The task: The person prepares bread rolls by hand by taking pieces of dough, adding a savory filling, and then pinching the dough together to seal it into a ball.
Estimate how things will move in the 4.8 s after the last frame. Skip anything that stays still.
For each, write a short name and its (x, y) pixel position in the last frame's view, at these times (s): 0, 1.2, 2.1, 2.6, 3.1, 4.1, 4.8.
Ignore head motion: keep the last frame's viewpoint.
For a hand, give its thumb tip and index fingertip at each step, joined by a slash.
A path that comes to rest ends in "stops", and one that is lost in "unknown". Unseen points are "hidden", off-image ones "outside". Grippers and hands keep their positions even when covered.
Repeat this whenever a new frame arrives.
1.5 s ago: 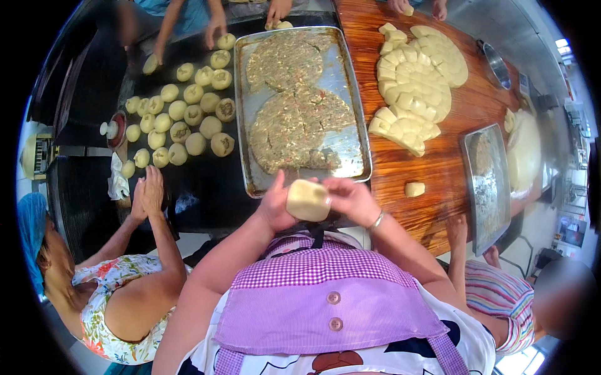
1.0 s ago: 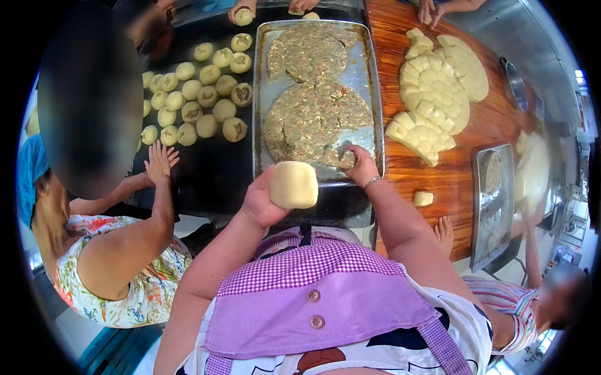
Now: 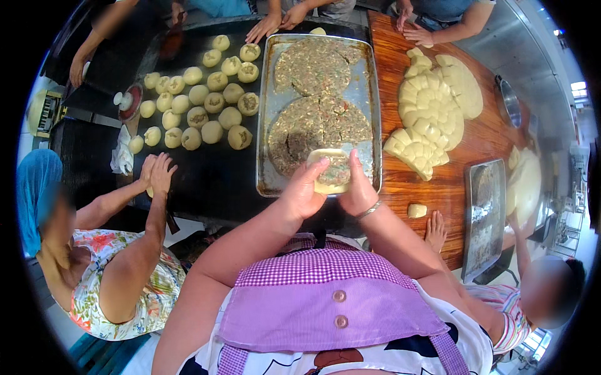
pale dough piece for a roll: (330, 172) (326, 155) (324, 159) (330, 156) (336, 153) (354, 169) (357, 193)
lump of savory filling: (333, 171) hidden hidden (330, 155) hidden hidden (360, 190)
left hand: (323, 160)/(333, 153) (325, 155)/(321, 141) (321, 152)/(320, 139) (308, 145)/(314, 129) (331, 153)/(332, 135) (351, 185)/(347, 148) (360, 203)/(361, 166)
right hand: (352, 152)/(327, 153) (333, 154)/(329, 147) (333, 149)/(324, 138) (350, 147)/(335, 136) (344, 153)/(340, 139) (350, 166)/(356, 155) (368, 195)/(365, 173)

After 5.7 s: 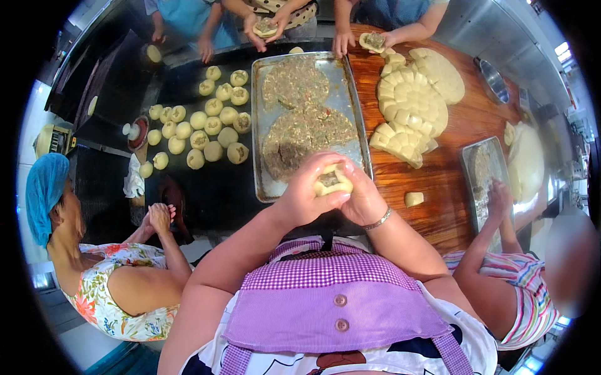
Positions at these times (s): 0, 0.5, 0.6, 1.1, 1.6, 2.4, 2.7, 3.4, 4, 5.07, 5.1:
pale dough piece for a roll: (332, 181) (330, 190) (329, 181) (317, 183) (331, 209) (300, 179) (250, 185) (218, 209) stops
left hand: (346, 198)/(343, 158) (336, 194)/(335, 164) (337, 194)/(331, 162) (318, 181)/(304, 147) (330, 203)/(333, 188) (308, 183)/(300, 164) (233, 177)/(244, 173) (241, 178)/(232, 164) (289, 193)/(291, 174) (306, 203)/(309, 190) (307, 202)/(310, 190)
right hand: (347, 161)/(323, 156) (349, 157)/(312, 172) (350, 152)/(316, 164) (332, 148)/(299, 163) (334, 155)/(299, 175) (311, 150)/(284, 154) (318, 167)/(315, 162) (404, 202)/(425, 191) (383, 199)/(395, 186) (379, 212)/(394, 195) (379, 212)/(395, 194)

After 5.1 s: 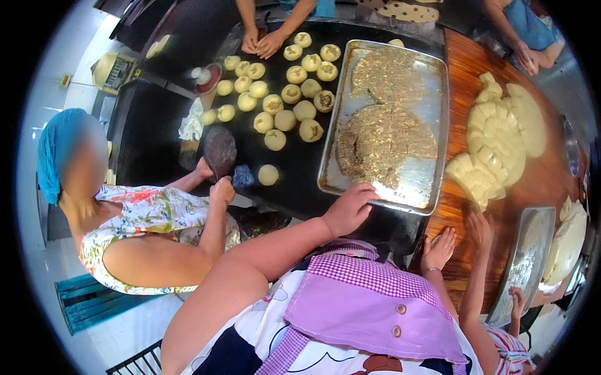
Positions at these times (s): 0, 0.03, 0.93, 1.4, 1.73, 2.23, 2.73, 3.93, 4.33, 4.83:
pale dough piece for a roll: hidden hidden hidden hidden (432, 239) (442, 245) (437, 243) (367, 202) (350, 191) (385, 179)
left hand: (368, 210)/(376, 197) (369, 209)/(378, 198) (368, 212)/(374, 202) (368, 213)/(373, 204) (363, 216)/(369, 208) (368, 217)/(375, 210) (375, 219)/(383, 212) (349, 176)/(374, 191) (330, 171)/(354, 178) (389, 172)/(398, 168)
right hand: (428, 239)/(449, 227) (428, 239)/(450, 227) (427, 240)/(447, 228) (431, 235)/(450, 225) (422, 241)/(446, 229) (410, 244)/(434, 229) (419, 252)/(442, 242) (393, 201)/(407, 180) (390, 192)/(395, 175) (393, 192)/(398, 159)

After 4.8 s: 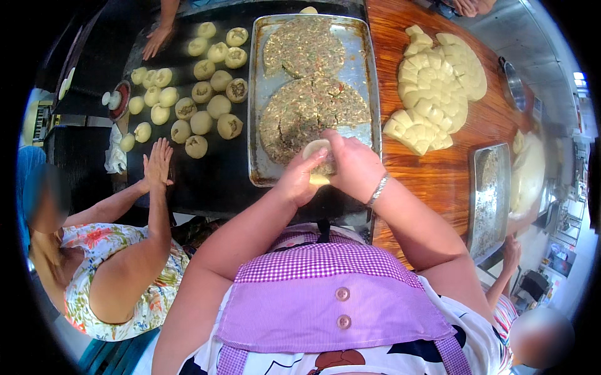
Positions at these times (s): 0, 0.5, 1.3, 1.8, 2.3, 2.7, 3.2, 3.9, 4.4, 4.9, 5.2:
pale dough piece for a roll: (318, 161) (331, 166) (328, 151) (325, 150) (328, 149) (331, 154) (327, 152) (319, 170) (319, 187) (323, 197) (319, 193)
lump of savory filling: (325, 162) (336, 167) (332, 152) hidden hidden hidden (331, 148) (321, 163) (323, 184) (319, 189) (316, 193)
left hand: (322, 150)/(331, 143) (330, 158)/(335, 147) (322, 140)/(325, 132) (332, 151)/(328, 135) (324, 146)/(330, 135) (312, 141)/(322, 128) (300, 136)/(321, 124) (332, 186)/(316, 141) (315, 176)/(317, 162) (331, 220)/(342, 184) (335, 219)/(331, 164)
right hand: (332, 171)/(329, 134) (351, 149)/(331, 144) (347, 134)/(329, 138) (341, 145)/(333, 134) (335, 144)/(327, 136) (335, 143)/(334, 128) (322, 148)/(329, 132) (330, 155)/(327, 146) (335, 162)/(301, 165) (322, 195)/(304, 171) (343, 166)/(300, 165)

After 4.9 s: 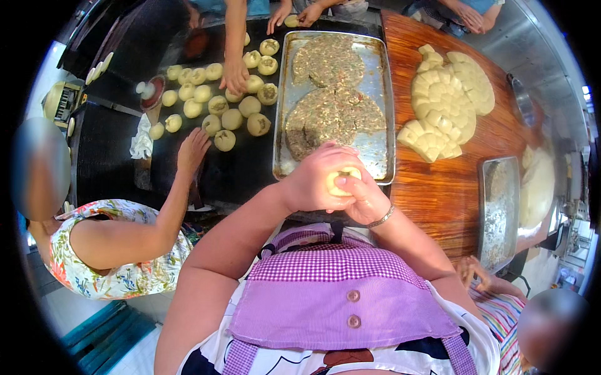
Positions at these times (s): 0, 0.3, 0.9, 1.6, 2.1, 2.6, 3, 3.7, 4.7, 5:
pale dough piece for a roll: (343, 181) (340, 174) (349, 180) (348, 168) (346, 178) (346, 184) (336, 199) (337, 197) (268, 169) (235, 154)
left hand: (348, 203)/(361, 169) (353, 198)/(352, 149) (361, 205)/(365, 168) (357, 203)/(356, 139) (353, 204)/(357, 147) (353, 189)/(349, 150) (344, 193)/(351, 182) (343, 202)/(343, 180) (252, 157)/(264, 154) (231, 146)/(221, 156)
right hand: (343, 177)/(327, 159) (362, 153)/(324, 152) (374, 153)/(331, 160) (351, 162)/(341, 145) (344, 174)/(331, 154) (366, 148)/(330, 154) (364, 154)/(320, 161) (352, 151)/(313, 165) (350, 152)/(341, 150) (439, 165)/(448, 166)

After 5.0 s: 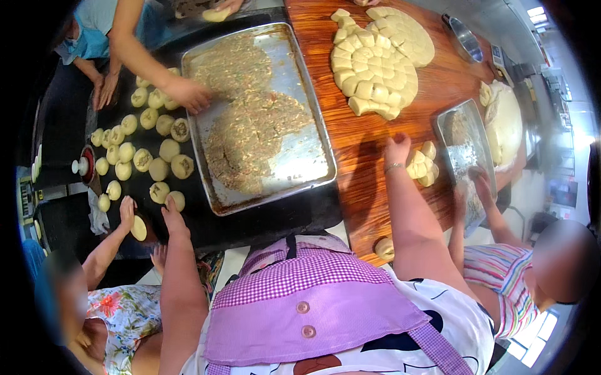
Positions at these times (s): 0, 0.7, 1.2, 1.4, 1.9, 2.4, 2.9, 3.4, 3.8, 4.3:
cluster of cut dough pieces: (374, 101) (375, 105) (371, 105) (363, 113) (385, 157) (386, 169) stops
small cut dough chunk: hidden hidden hidden hidden hidden (413, 191) (375, 208) stops
small cut dough chunk: hidden hidden hidden hidden hidden (371, 136) (379, 147) stops
filled dough ball: (385, 248) (385, 248) (385, 248) (385, 248) (385, 248) (385, 248) (385, 248) (381, 244) (268, 225) (188, 200)
left hand: (167, 196)/(165, 205) (268, 206)/(265, 186) (362, 102)/(343, 95) (346, 108)/(333, 105) (370, 171)/(372, 140) (372, 149)/(361, 129) (358, 155)/(362, 139) (348, 245)/(361, 218) (285, 222)/(268, 198) (190, 199)/(179, 187)
right hand: (386, 136)/(397, 132) (361, 113)/(370, 100) (388, 106)/(389, 111) (382, 114)/(384, 117) (377, 170)/(392, 155) (400, 193)/(406, 189) (377, 238)/(402, 225) (376, 243)/(380, 233) (278, 219)/(278, 185) (365, 220)/(389, 201)

